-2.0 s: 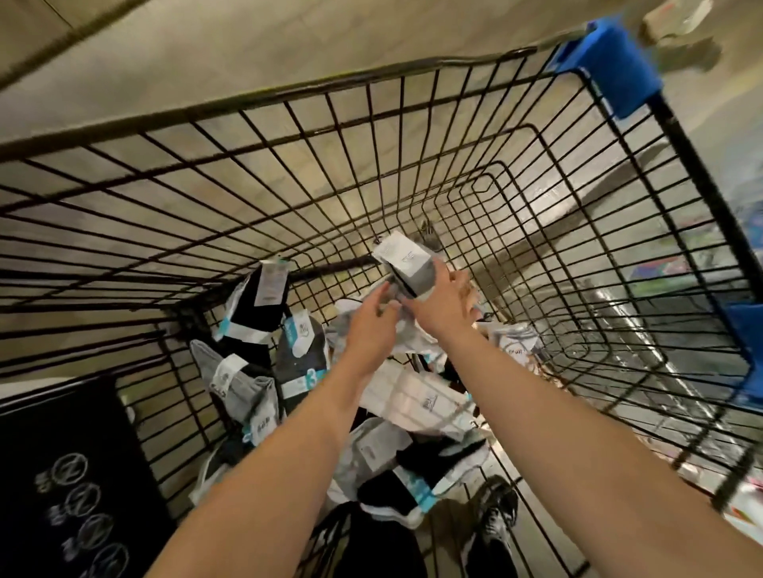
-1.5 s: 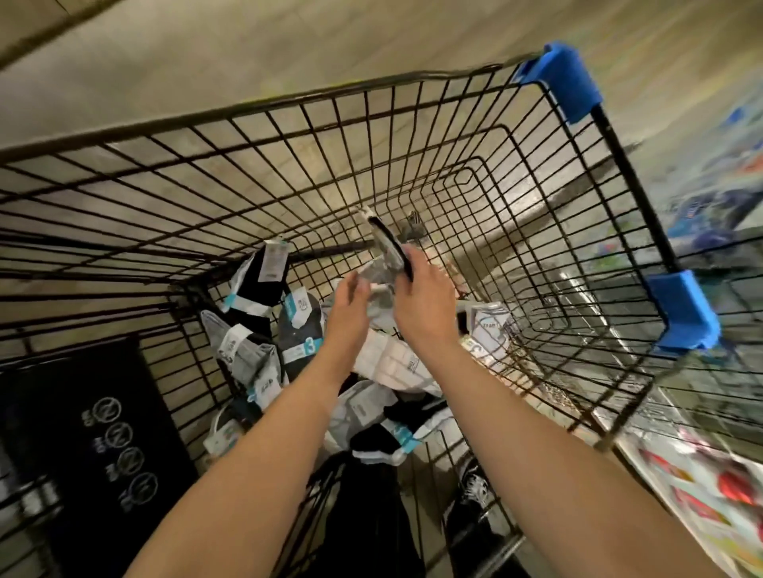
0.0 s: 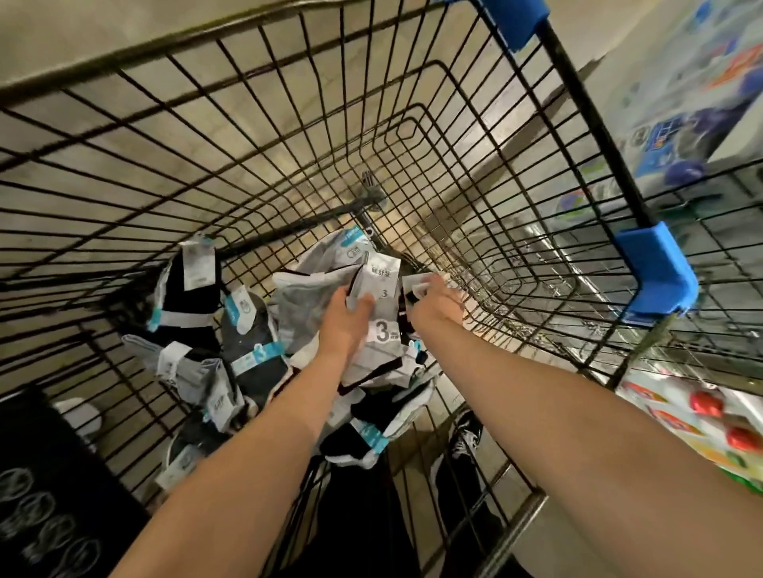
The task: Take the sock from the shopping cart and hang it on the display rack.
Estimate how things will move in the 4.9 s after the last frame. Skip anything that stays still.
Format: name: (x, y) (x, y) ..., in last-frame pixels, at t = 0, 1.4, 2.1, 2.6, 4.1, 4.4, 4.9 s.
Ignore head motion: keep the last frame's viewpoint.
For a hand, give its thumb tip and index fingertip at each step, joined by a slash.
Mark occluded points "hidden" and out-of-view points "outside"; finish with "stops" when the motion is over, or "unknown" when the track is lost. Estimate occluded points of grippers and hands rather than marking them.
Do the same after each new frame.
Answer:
gray sock pack with white label: (376, 316) (717, 370) outside outside outside outside outside
gray sock pack with white label: (417, 292) outside outside outside outside hidden hidden
left hand: (367, 292)/(345, 285) (741, 348)/(709, 352) outside outside outside outside outside
right hand: (417, 304)/(423, 284) outside outside outside outside outside outside

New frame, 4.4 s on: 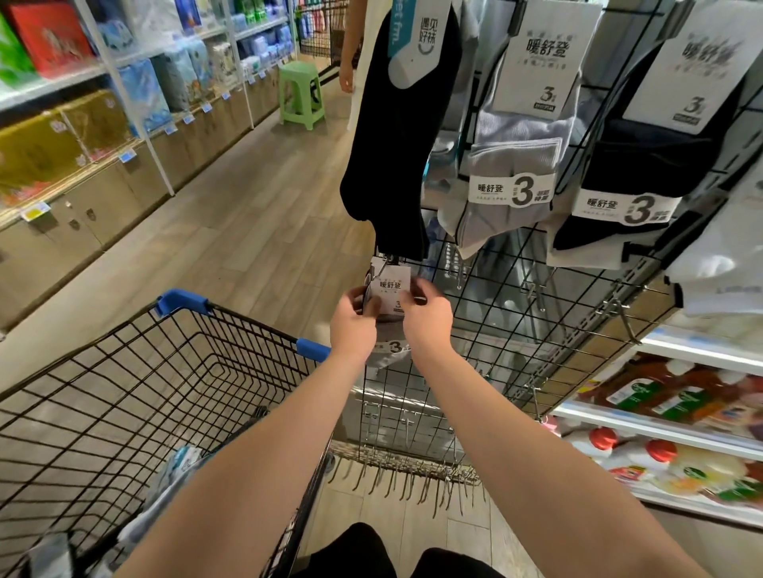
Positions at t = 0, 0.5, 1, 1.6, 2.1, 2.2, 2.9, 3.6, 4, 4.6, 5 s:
light gray sock pack with teal label: (161, 507) (161, 507) (161, 507) (161, 507) (161, 507) (161, 507) (163, 472) (113, 530) (131, 529) (138, 479) (301, 461)
light gray sock pack with teal label: (179, 481) (179, 481) (179, 481) (179, 481) (179, 481) (179, 481) (179, 481) (181, 483) (174, 481) (178, 433) (352, 439)
left hand: (376, 297)/(370, 289) (372, 288)/(370, 281) (342, 346)/(349, 344) outside (117, 551)/(129, 539) (134, 537)/(148, 521) (142, 493)/(150, 500) (92, 528)/(98, 528) (109, 532)/(112, 528) (102, 474)/(102, 454) (283, 427)/(285, 446)
right hand: (408, 293)/(409, 278) (401, 292)/(403, 287) (372, 339)/(364, 339) (181, 521)/(166, 524) (157, 507)/(155, 505) (166, 502)/(172, 506) (166, 476)/(186, 452) (157, 493)/(186, 482) (149, 495)/(164, 491) (171, 406)/(168, 400) (345, 389)/(352, 397)

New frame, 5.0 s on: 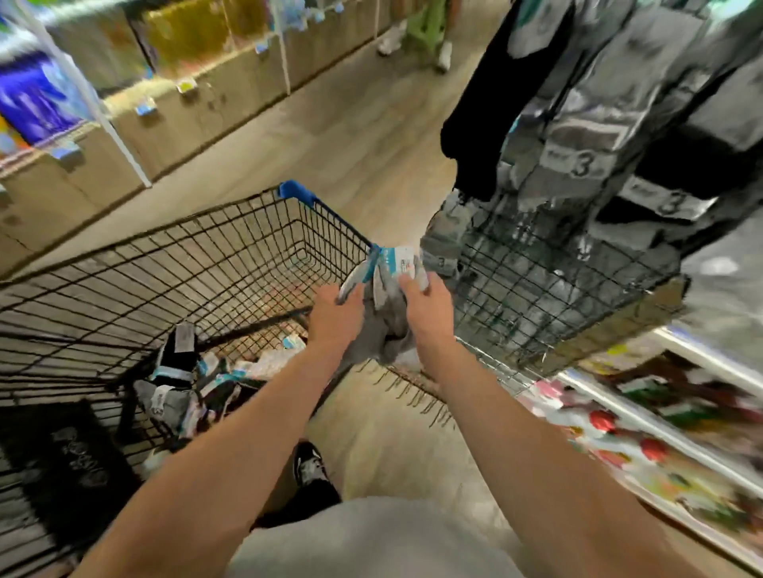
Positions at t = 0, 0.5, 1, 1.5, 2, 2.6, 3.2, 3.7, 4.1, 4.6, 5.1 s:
light gray sock pack with teal label: (362, 310) (454, 308) (473, 289) (484, 289) (497, 276) (490, 266) stops
light gray sock pack with teal label: (399, 304) (523, 322) (517, 272) (526, 231) (526, 231) hidden hidden hidden hidden hidden hidden
dark gray sock pack with teal band: (216, 381) (216, 381) (216, 381) (216, 381) (216, 381) (216, 381) (216, 381) (216, 381) (216, 381) (222, 380) (227, 364)
left hand: (358, 284)/(355, 298) (451, 291)/(448, 294) (469, 275)/(473, 273) (479, 269)/(479, 266) (496, 257)/(497, 259) (483, 253)/(480, 246) (454, 275)/(459, 272) (272, 342)/(278, 339) (213, 378)/(220, 372) (202, 391)/(201, 386) (193, 379)/(195, 379)
right hand: (404, 273)/(406, 280) (530, 301)/(528, 300) (522, 261)/(535, 255) (529, 268)/(519, 265) (522, 263)/(531, 255) (515, 255)/(521, 246) (477, 283)/(471, 279) (297, 310)/(292, 308) (217, 343)/(210, 341) (206, 375)/(228, 364) (212, 356)/(210, 351)

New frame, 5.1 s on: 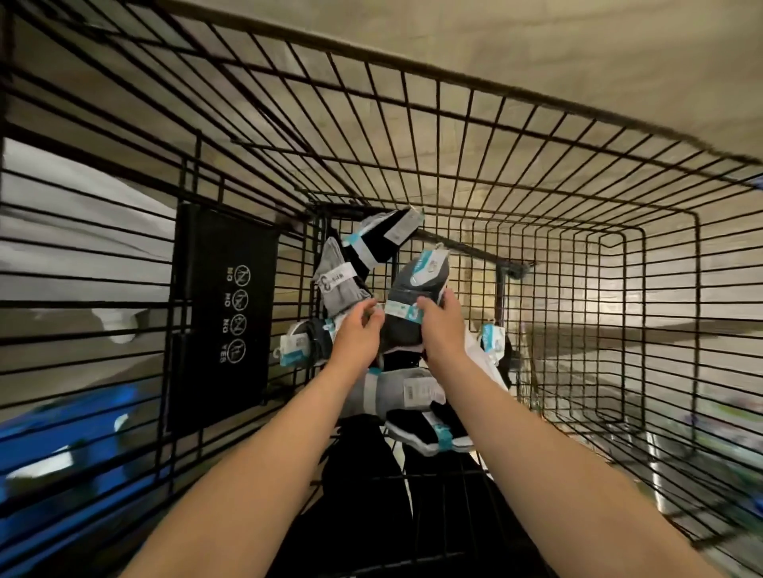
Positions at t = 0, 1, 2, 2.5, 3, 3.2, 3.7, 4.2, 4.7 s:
dark gray sock pack with teal band: (415, 296) (355, 258) (530, 357) outside outside outside outside outside outside
black and gray sock pack: (380, 240) (391, 228) (615, 500) outside outside outside outside outside hidden
left hand: (380, 307)/(380, 300) (348, 240)/(344, 239) (553, 389)/(528, 364) outside outside outside outside outside outside
right hand: (418, 301)/(419, 289) (379, 209)/(404, 226) (666, 444)/(664, 432) outside outside outside outside outside outside

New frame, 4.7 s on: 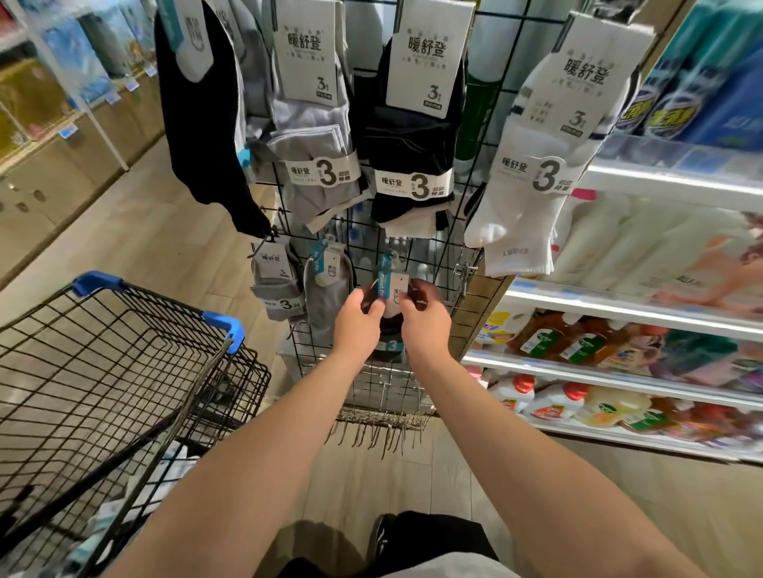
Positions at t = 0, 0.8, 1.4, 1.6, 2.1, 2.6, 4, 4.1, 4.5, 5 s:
black sock pack with teal label: (77, 562) (77, 562) (77, 562) (77, 562) (77, 562) (77, 562) (37, 572) (58, 570) (58, 570) outside
dark gray sock pack with teal label: (30, 534) (30, 534) (30, 534) (30, 534) (30, 534) (30, 534) (118, 519) (130, 516) (122, 522) (10, 477)
left hand: (379, 299)/(379, 292) (379, 294)/(377, 274) (357, 302)/(360, 296) (293, 353)/(304, 347) (2, 566)/(20, 554) outside (16, 573)/(23, 577) (34, 573)/(40, 577) (42, 568)/(50, 569) outside
right hand: (405, 297)/(407, 284) (404, 278)/(410, 271) (394, 309)/(389, 309) (313, 354)/(306, 359) (10, 522)/outside outside/(1, 576) (77, 516)/(92, 499) (92, 523)/(106, 496) (102, 526)/(112, 513) outside

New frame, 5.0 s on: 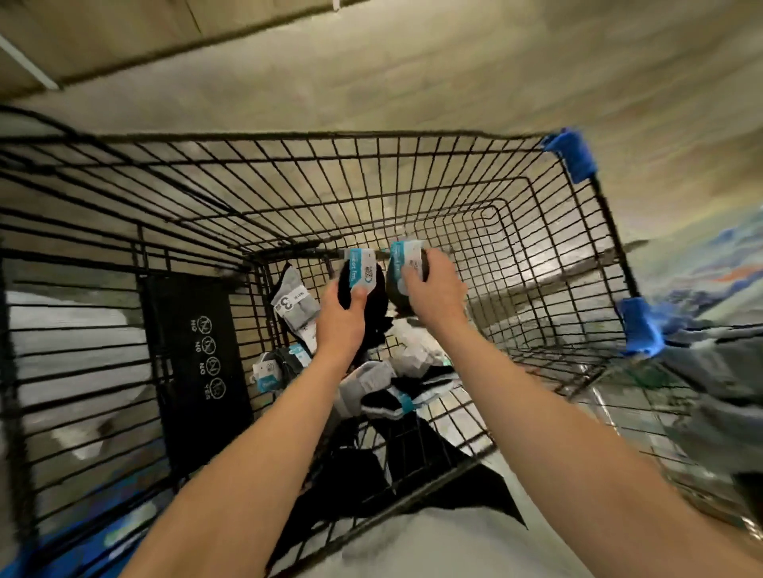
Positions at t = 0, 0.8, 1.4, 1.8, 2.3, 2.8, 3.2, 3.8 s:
black sock pack with teal label: (364, 298) (688, 518) outside outside outside outside outside outside
dark gray sock pack with teal label: (407, 280) (724, 560) outside outside outside outside hidden hidden
left hand: (359, 284)/(350, 278) (702, 497)/(683, 488) outside outside outside outside outside outside
right hand: (407, 263)/(409, 259) outside outside outside outside outside outside outside

